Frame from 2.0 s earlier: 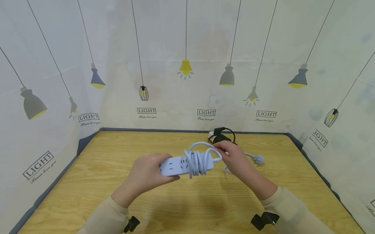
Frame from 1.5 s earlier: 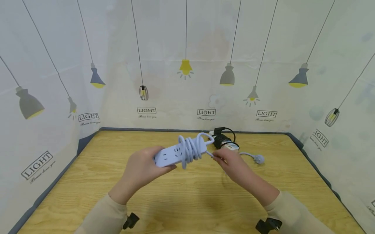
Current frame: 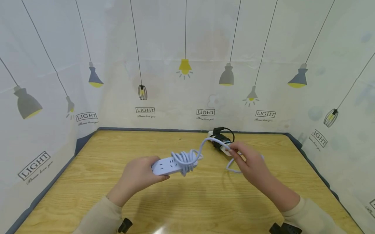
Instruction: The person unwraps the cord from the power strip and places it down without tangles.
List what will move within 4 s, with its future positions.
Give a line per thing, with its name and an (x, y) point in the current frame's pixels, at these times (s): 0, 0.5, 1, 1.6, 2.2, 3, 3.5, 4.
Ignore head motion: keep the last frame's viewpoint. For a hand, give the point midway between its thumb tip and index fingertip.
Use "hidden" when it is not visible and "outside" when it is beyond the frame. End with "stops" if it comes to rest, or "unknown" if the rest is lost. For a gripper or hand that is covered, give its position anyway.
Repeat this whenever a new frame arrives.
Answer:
light blue power strip with cord: (175, 164) (178, 172) (180, 175) (177, 165) (167, 153) (162, 154) (162, 154) (168, 155)
left hand: (166, 171) (169, 176) (170, 177) (169, 169) (160, 160) (155, 159) (155, 160) (162, 161)
right hand: (227, 150) (234, 139) (235, 142) (239, 149) (245, 154) (254, 162) (258, 164) (251, 160)

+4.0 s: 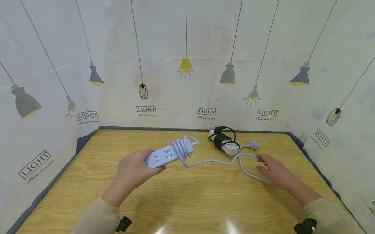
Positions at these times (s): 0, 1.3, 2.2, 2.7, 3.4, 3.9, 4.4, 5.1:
light blue power strip with cord: (169, 154) (182, 152) (183, 152) (183, 159) (184, 165) (185, 161) (179, 153) (177, 157)
left hand: (162, 160) (175, 159) (175, 159) (174, 166) (174, 171) (176, 167) (172, 161) (170, 164)
right hand: (253, 159) (212, 164) (199, 164) (205, 157) (215, 148) (214, 152) (212, 153) (219, 152)

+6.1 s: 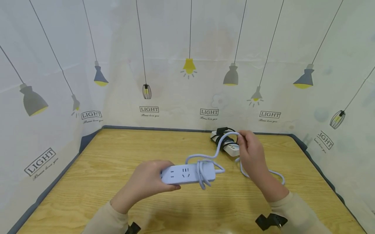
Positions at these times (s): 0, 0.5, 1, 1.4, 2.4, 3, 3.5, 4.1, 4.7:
light blue power strip with cord: (187, 173) (188, 170) (179, 156) (169, 146) (163, 146) (160, 146) (158, 145) (160, 142) (169, 136)
left hand: (178, 177) (179, 175) (173, 162) (164, 154) (158, 154) (154, 154) (153, 152) (155, 150) (164, 146)
right hand: (236, 135) (235, 136) (233, 145) (231, 154) (249, 158) (256, 158) (251, 161) (236, 172) (225, 160)

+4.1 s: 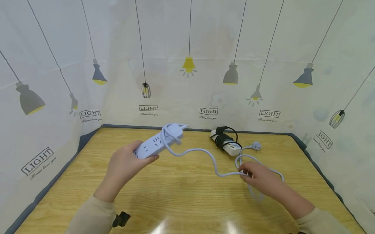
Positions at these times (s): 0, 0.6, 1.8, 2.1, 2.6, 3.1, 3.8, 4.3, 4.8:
light blue power strip with cord: (159, 142) (168, 135) (188, 142) (187, 146) (187, 159) (191, 173) (188, 170) (181, 157) (174, 153)
left hand: (155, 150) (164, 145) (180, 152) (178, 155) (177, 167) (180, 176) (178, 173) (173, 163) (167, 160)
right hand: (236, 171) (224, 159) (195, 155) (197, 158) (203, 159) (209, 148) (214, 146) (217, 151) (221, 155)

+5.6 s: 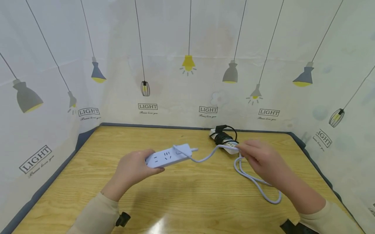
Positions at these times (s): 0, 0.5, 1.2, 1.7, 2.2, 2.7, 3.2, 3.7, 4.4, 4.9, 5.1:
light blue power strip with cord: (169, 156) (169, 161) (169, 164) (166, 163) (157, 163) (151, 161) (151, 160) (149, 160) (149, 161) (154, 161) (156, 160)
left hand: (162, 162) (162, 166) (161, 166) (158, 165) (150, 165) (145, 164) (145, 161) (142, 159) (139, 160) (143, 162) (145, 162)
right hand: (236, 149) (248, 139) (268, 139) (273, 149) (266, 163) (253, 171) (250, 172) (251, 168) (257, 169) (254, 177) (250, 181)

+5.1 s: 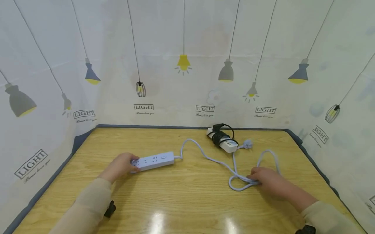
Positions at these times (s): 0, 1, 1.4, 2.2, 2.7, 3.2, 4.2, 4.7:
light blue power strip with cord: (154, 161) (155, 160) (154, 158) (152, 151) (149, 147) (145, 141) (144, 135) (145, 136)
left hand: (143, 163) (144, 162) (144, 160) (142, 153) (141, 149) (138, 144) (134, 138) (137, 134)
right hand: (248, 179) (222, 188) (210, 185) (187, 175) (175, 169) (168, 160) (172, 148) (188, 135)

